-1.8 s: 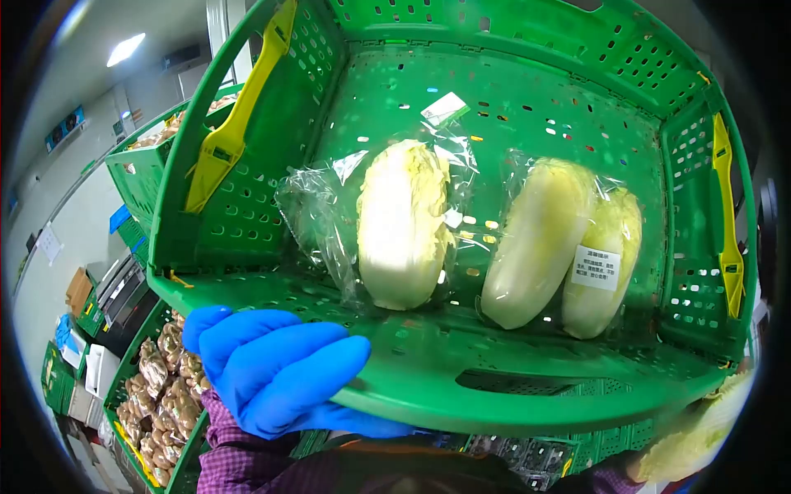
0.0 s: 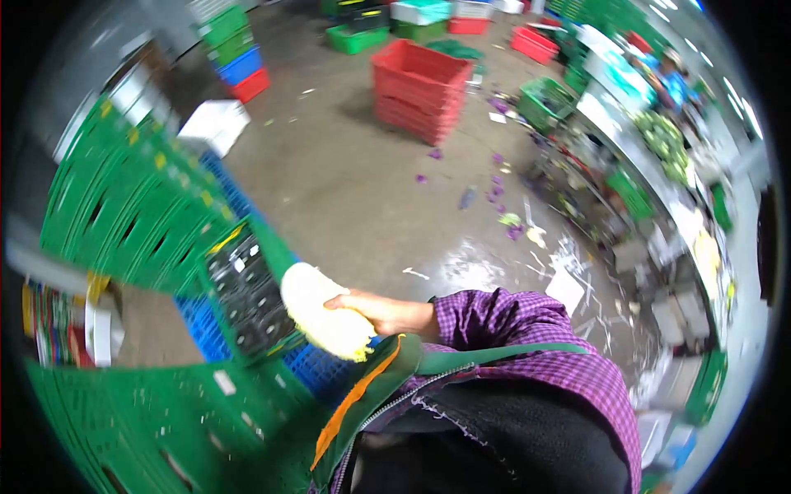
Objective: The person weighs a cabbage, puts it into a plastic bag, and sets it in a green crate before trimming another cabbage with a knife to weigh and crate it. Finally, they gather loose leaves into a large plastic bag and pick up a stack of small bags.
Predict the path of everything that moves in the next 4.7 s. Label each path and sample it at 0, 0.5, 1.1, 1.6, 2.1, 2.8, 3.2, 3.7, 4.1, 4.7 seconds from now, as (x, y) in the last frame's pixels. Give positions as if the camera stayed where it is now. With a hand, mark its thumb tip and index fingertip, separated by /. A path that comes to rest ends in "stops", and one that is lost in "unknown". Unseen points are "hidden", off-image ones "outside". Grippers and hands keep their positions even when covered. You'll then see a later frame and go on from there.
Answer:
pale napa cabbage head: hidden (591, 228) (667, 257) (693, 283) (709, 271) (719, 244) stops
large clear plastic bag: hidden (678, 229) (678, 229) (678, 229) (681, 222) (690, 219) (690, 217) (704, 191) (682, 188) (680, 200)

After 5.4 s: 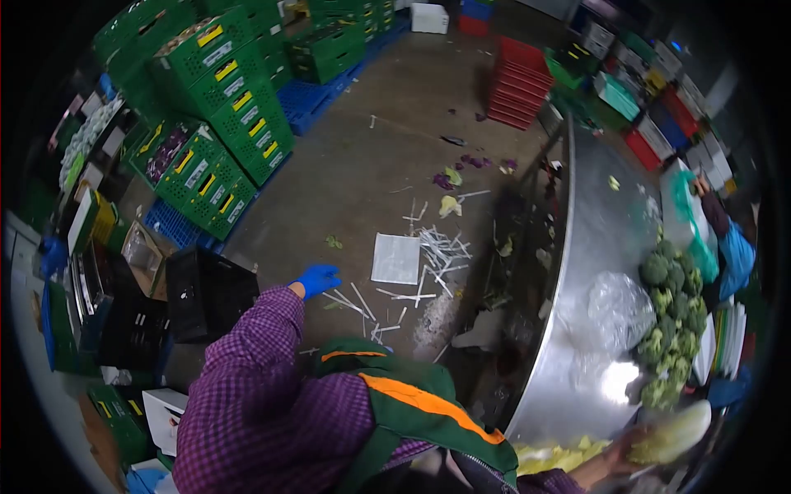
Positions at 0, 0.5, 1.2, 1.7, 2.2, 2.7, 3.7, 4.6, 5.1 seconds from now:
pale napa cabbage head: (670, 435) (583, 94) outside outside outside hidden hidden hidden hidden
large clear plastic bag: (614, 319) (614, 319) (614, 319) (614, 319) (614, 319) (614, 319) (614, 319) (614, 319) (598, 328)
left hand: (339, 284)/(336, 271) (313, 189)/(308, 184) (290, 127)/(285, 133) (285, 85)/(280, 91) (272, 69)/(273, 73) (283, 72)/(284, 79) (369, 92)/(373, 99) (413, 198)/(429, 199) (618, 310)/(617, 307)
right hand: (652, 455)/(664, 437) (588, 119)/(578, 97) outside outside outside outside (299, 84)/(295, 92) (317, 258)/(323, 273) (345, 422)/(350, 427)

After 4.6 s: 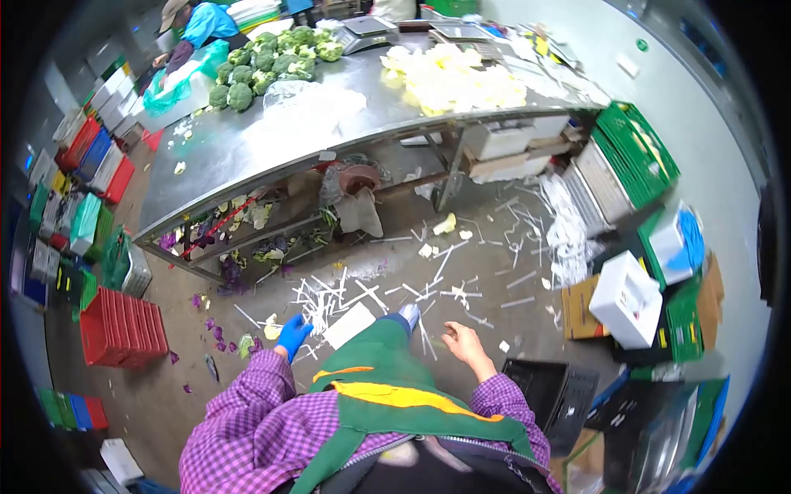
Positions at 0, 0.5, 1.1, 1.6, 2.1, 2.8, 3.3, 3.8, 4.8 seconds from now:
large clear plastic bag: (309, 109) (316, 109) (387, 46) (366, 99) (335, 26) (375, 46) (392, 53) (389, 68) (415, 18)
pile of loose cabbage leaves: (451, 79) (451, 79) (451, 79) (451, 79) (451, 79) (451, 79) (451, 79) (448, 80) (453, 29)
left hand: (311, 329)/(299, 317) (296, 100)/(293, 104) (433, 77)/(425, 73) (325, 105)/(304, 113) (275, 10)/(271, 8) (402, 52)/(375, 50) (355, 62)/(356, 64) (338, 63)/(339, 67) (412, 30)/(410, 35)
right hand: (444, 338)/(448, 324) (513, 210)/(511, 206) (472, 54)/(475, 46) (420, 57)/(413, 46) (371, 8)/(369, 11) (392, 46)/(386, 48) (411, 54)/(408, 56) (442, 62)/(450, 54) (399, 57)/(390, 62)

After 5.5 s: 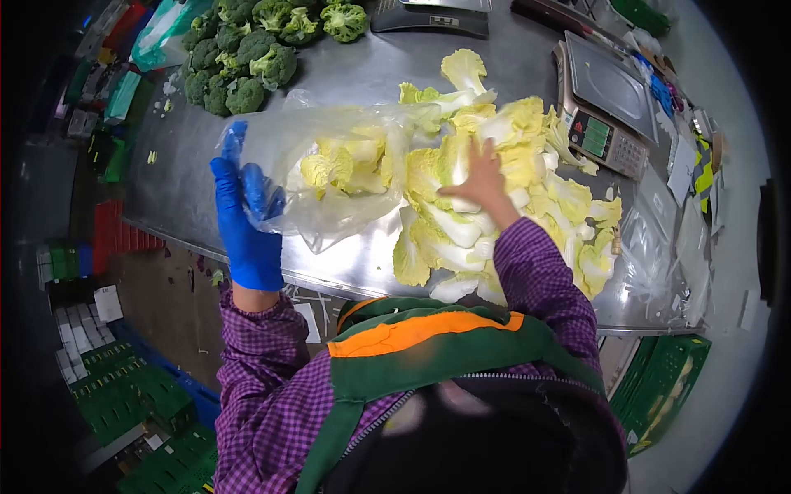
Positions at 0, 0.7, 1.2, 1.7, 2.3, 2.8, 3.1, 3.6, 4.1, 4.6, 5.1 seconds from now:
large clear plastic bag: (321, 170) (323, 171) (324, 177) (344, 162) (355, 183) (335, 197) (312, 191) (331, 191) (328, 196) (294, 193) (305, 189)
pile of loose cabbage leaves: (501, 198) (466, 197) (528, 186) (494, 191) (513, 221) (519, 175) (551, 225) (528, 231) (531, 200) (533, 222) (533, 222)
left hand: (219, 160)/(242, 130) (252, 144)/(277, 109) (212, 180)/(235, 141) (251, 199)/(269, 177) (259, 194)/(282, 183) (245, 179)/(279, 149) (184, 177)/(207, 138) (219, 184)/(242, 151) (214, 174)/(241, 131) (179, 163)/(209, 134) (151, 176)/(170, 146)
right hand: (449, 189)/(483, 139) (443, 192)/(432, 142) (303, 203)/(294, 198) (456, 108)/(467, 71) (454, 238)/(457, 206) (480, 157)/(499, 130) (347, 209)/(322, 195) (517, 253)/(543, 205) (547, 195)/(565, 171) (287, 224)/(269, 205) (373, 218)/(364, 178)

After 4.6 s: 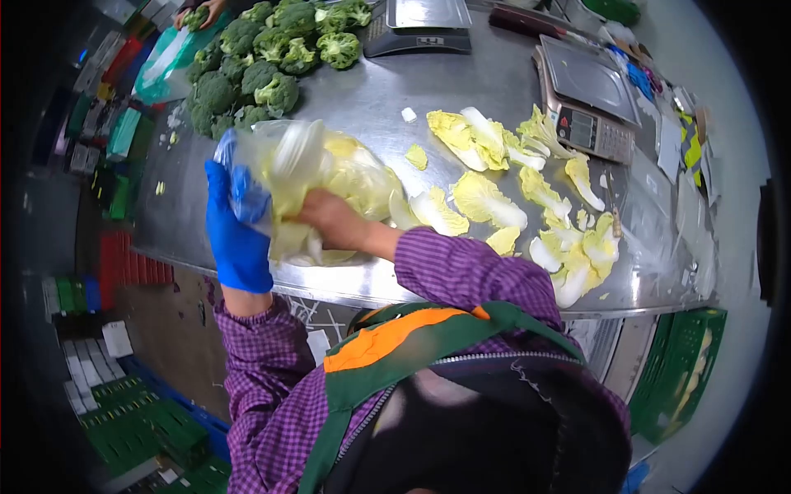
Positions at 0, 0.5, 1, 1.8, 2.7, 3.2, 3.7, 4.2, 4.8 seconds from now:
large clear plastic bag: (315, 191) (324, 188) (341, 190) (311, 187) (315, 190) (330, 213) (323, 189) (356, 183) (360, 195)
pile of loose cabbage leaves: (525, 198) (525, 198) (508, 229) (505, 179) (453, 238) (348, 90) (553, 201) (567, 195) (500, 263)
left hand: (210, 162)/(235, 140) (182, 172)/(206, 141) (199, 159)/(225, 125) (184, 193)/(189, 165) (195, 191)/(208, 167) (202, 189)/(226, 161) (187, 194)/(202, 163) (215, 182)/(241, 153) (231, 187)/(255, 167)
right hand: (305, 230)/(288, 212) (387, 215)/(376, 179) (534, 253)/(546, 234) (320, 245)/(314, 238) (447, 244)/(441, 217) (308, 159)/(340, 96) (456, 146)/(453, 119) (556, 173)/(554, 166) (450, 298)/(460, 245)

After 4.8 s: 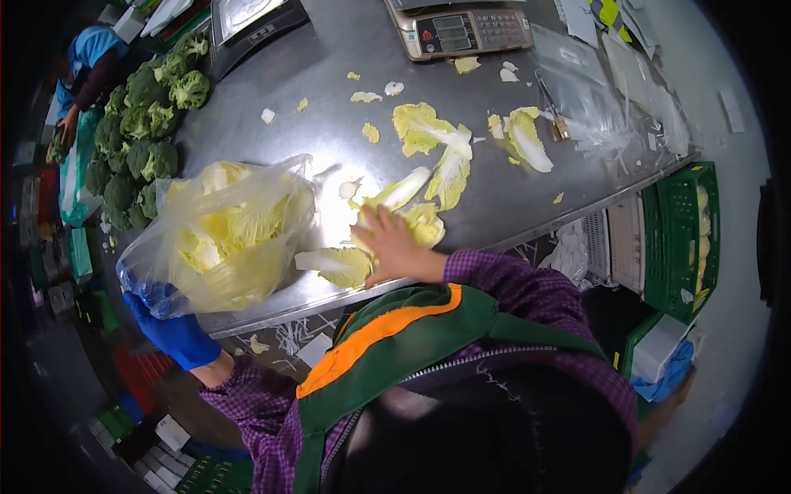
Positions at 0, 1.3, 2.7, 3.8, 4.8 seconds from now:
large clear plastic bag: (222, 237) (201, 264) (208, 262) (207, 261) (218, 232)
pile of loose cabbage leaves: (402, 222) (173, 286) (298, 249) (222, 260) (222, 251)
left hand: (128, 296)/(131, 272) (119, 317)/(115, 293) (125, 315)/(124, 293) (135, 320)/(128, 306) (131, 295)/(121, 271)
right hand: (372, 277)/(359, 221) (206, 288)/(192, 281) (322, 266)/(308, 241) (306, 243)/(305, 228) (360, 98)/(357, 92)

